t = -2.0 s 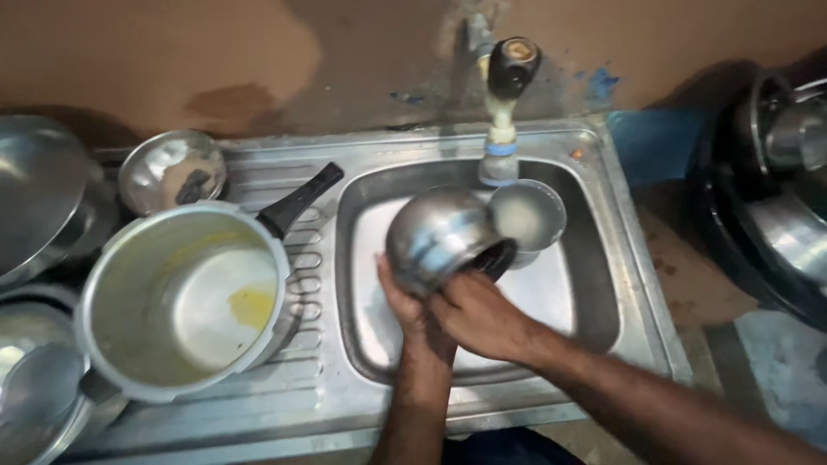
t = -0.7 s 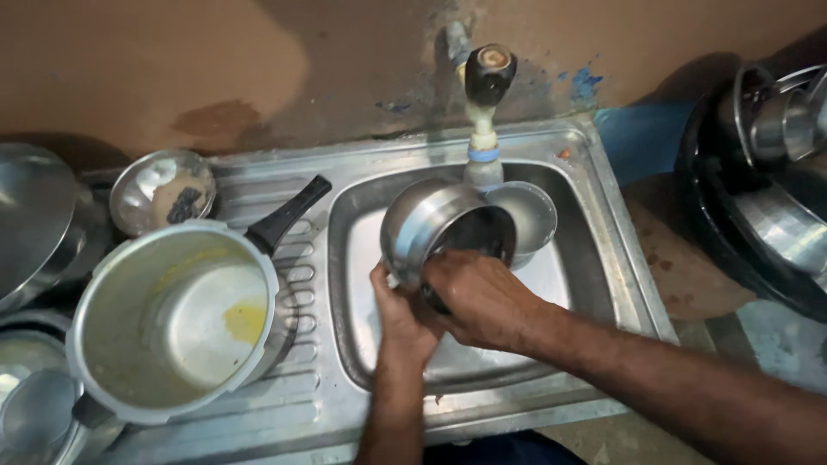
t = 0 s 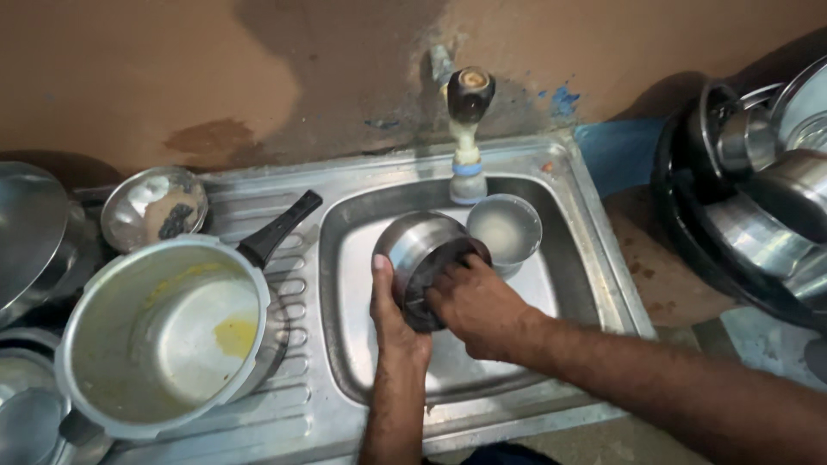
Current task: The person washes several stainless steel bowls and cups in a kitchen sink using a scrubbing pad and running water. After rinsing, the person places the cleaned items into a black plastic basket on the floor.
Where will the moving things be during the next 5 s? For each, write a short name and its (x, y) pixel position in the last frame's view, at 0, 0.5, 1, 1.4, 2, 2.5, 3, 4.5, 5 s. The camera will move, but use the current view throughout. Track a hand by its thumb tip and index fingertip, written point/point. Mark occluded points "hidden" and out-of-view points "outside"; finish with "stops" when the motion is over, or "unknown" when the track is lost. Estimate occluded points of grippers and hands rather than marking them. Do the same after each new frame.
small round steel pot: (430, 266) (433, 265) (457, 250) (414, 276) (424, 267) (433, 268) (438, 255) (442, 260) (407, 263)
dark scrubbing pad: (420, 307) (411, 304) (424, 297) (415, 302) (402, 310) (402, 313) hidden hidden (405, 327)
left hand: (373, 261)/(403, 248) (368, 263)/(415, 246) (389, 267)/(440, 261) (334, 265)/(389, 256) (362, 277)/(401, 257) (360, 291)/(403, 255) (376, 280)/(419, 269) (370, 265)/(422, 274) (341, 286)/(387, 252)
right hand: (457, 335)/(429, 301) (419, 348)/(406, 302) (440, 320)/(432, 293) (450, 322)/(443, 309) (448, 337)/(416, 312) (407, 359)/(399, 326) (411, 326)/(420, 305) (438, 325)/(434, 308) (404, 353)/(390, 305)

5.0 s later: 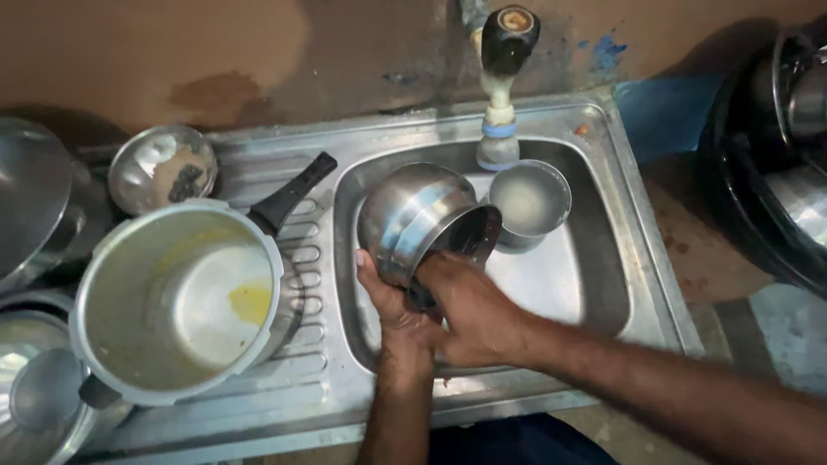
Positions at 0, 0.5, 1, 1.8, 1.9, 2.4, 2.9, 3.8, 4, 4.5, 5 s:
small round steel pot: (426, 230) (450, 212) (425, 233) (441, 227) (433, 232) (452, 263) (478, 276) (495, 263) (494, 267) (515, 272) (483, 249)
dark scrubbing pad: (424, 298) hidden hidden (442, 263) (454, 251) (653, 328) stops
left hand: (356, 253)/(404, 218) (378, 246)/(425, 217) (358, 250)/(406, 227) (371, 251)/(415, 223) (369, 251)/(421, 225) (393, 241)/(440, 250) (436, 228)/(481, 258) (541, 54)/outside (521, 64)/(503, 20) (462, 260)/(463, 265) (444, 241)/(444, 242)
right hand: (423, 325)/(408, 275) (410, 273)/(412, 253) (409, 309)/(398, 281) (423, 234)/(417, 220) (452, 236)/(441, 222) (649, 302)/(666, 289) (534, 252)/(526, 232) (537, 263)/(523, 240) (535, 264)/(521, 240) (547, 266)/(531, 239) (522, 261)/(515, 232)

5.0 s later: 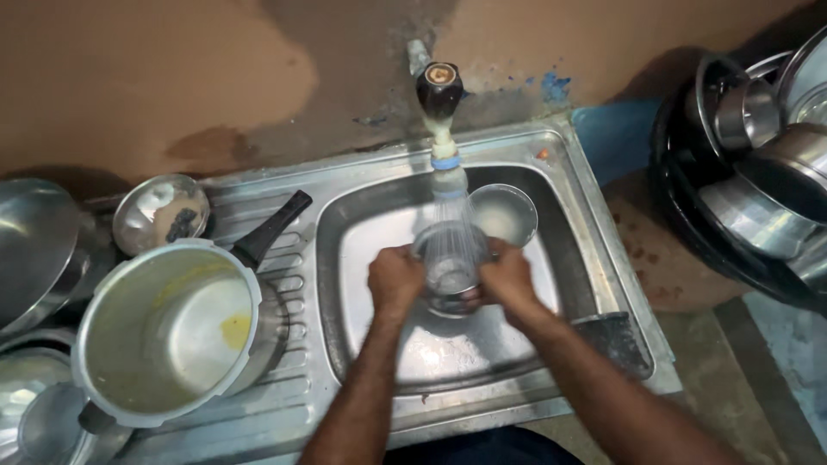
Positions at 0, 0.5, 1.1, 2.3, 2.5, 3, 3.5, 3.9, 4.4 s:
small round steel pot: (451, 267) (457, 267) (460, 250) (440, 260) (451, 262) (426, 278) (414, 292) (464, 243) (441, 223)
left hand: (415, 262)/(416, 263) (423, 265)/(417, 257) (425, 266)/(423, 244) (415, 280)/(411, 252) (419, 280)/(413, 249) (427, 296)/(421, 288) (378, 260)/(383, 277) (424, 206)/(432, 220) (393, 209)/(411, 206)
right hand: (485, 276)/(479, 249) (486, 275)/(483, 233) (490, 266)/(492, 220) (475, 272)/(473, 234) (474, 265)/(468, 234) (468, 247)/(459, 260) (421, 214)/(429, 220) (508, 215)/(471, 227) (495, 204)/(475, 218)

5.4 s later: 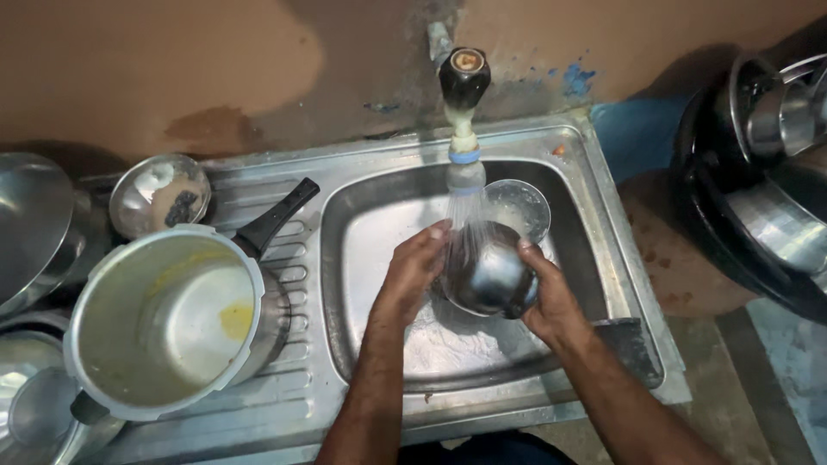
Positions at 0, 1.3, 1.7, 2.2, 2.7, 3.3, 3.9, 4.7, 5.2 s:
small round steel pot: (488, 269) (505, 297) (478, 269) (462, 268) (478, 284) (470, 298) (499, 280) (453, 277) (464, 271)
black tap knob: (465, 76) (465, 76) (465, 76) (465, 76) (465, 76) (478, 93) (472, 77) stops
left hand: (436, 236)/(445, 228) (514, 202)/(516, 198) (452, 260)/(434, 248) (443, 247)/(426, 231) (533, 91)/(461, 36) (505, 72)/(491, 59) (425, 264)/(434, 261) (424, 277)/(446, 272) (427, 275)/(461, 288)
right hand: (525, 246)/(501, 247) (504, 322)/(508, 316) (503, 310)/(491, 304) (499, 286)/(499, 251) (499, 281)/(490, 251) (502, 275)/(498, 258) (542, 275)/(534, 245) (478, 279)/(467, 235) (485, 247)/(480, 224)

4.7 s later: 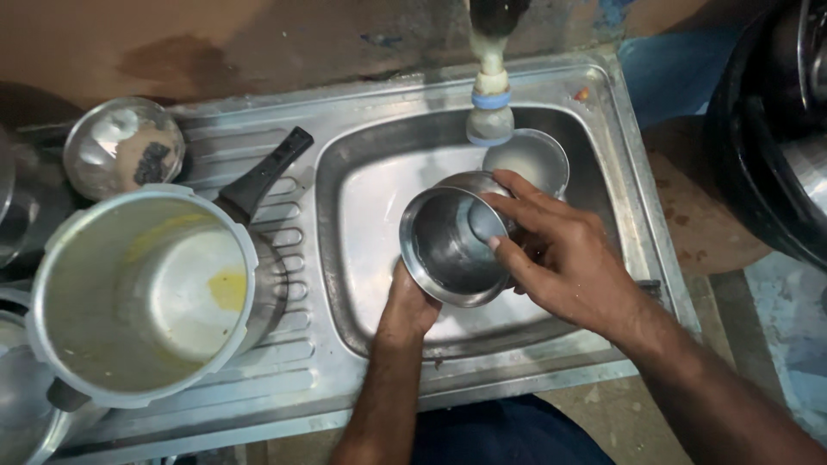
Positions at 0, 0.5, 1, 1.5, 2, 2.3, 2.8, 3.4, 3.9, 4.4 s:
small round steel pot: (463, 240) (474, 233) (492, 237) (578, 236) (477, 230) (451, 226) (459, 228) (466, 220) (460, 251) (456, 258)
left hand: (425, 238)/(450, 233) (429, 237)/(466, 250) (409, 226)/(441, 265) (467, 244)/(477, 237) (414, 216)/(437, 231) (416, 249)/(386, 206) (431, 247)/(431, 199) (431, 247)/(460, 219) (387, 219)/(416, 211) (404, 223)/(426, 243)
right hand: (499, 245)/(486, 195) (507, 208)/(498, 182) (527, 225)/(532, 195) (514, 209)/(519, 204) (513, 220)/(505, 190) (495, 220)/(489, 190) (472, 217)/(446, 211) (487, 202)/(466, 208) (514, 187)/(485, 183) (503, 200)/(477, 201)

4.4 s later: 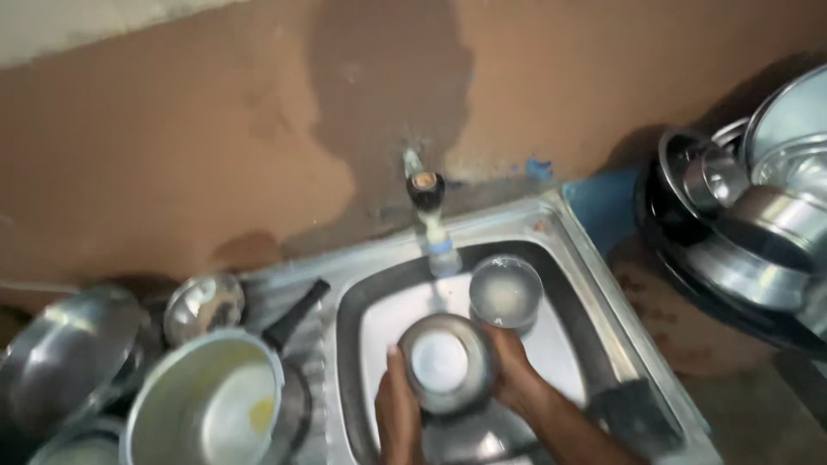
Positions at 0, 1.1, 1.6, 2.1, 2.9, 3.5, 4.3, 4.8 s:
small round steel pot: (446, 363) (417, 364) outside outside outside outside outside hidden
left hand: (393, 334)/(418, 351) (402, 352)/(381, 362) outside outside outside outside outside outside
right hand: (483, 310)/(463, 313) (475, 341)/(460, 336) outside outside outside outside outside outside

